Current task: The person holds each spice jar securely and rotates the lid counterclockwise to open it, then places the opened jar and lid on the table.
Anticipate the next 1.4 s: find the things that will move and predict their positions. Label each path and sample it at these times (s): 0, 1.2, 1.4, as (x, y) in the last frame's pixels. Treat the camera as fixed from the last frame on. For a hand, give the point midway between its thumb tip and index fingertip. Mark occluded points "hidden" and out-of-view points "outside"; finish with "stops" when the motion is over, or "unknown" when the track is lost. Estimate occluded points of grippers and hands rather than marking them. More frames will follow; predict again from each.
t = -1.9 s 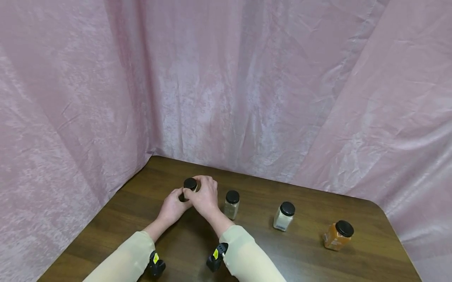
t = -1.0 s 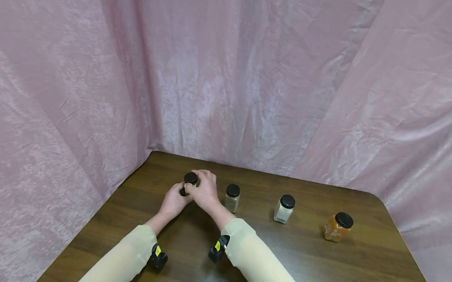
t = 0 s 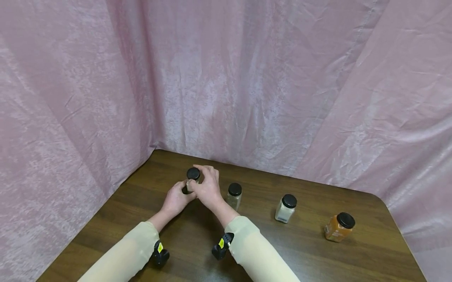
black jar lid with white lining: (194, 174) (207, 195) (209, 208)
right hand: (191, 173) (202, 195) (204, 208)

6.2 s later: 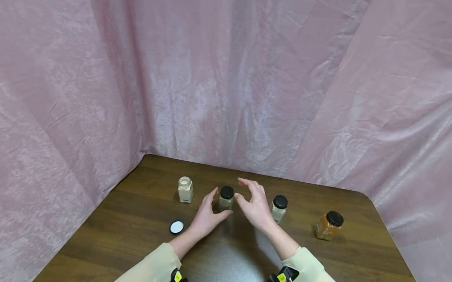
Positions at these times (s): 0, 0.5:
right hand: (235, 185) (224, 190)

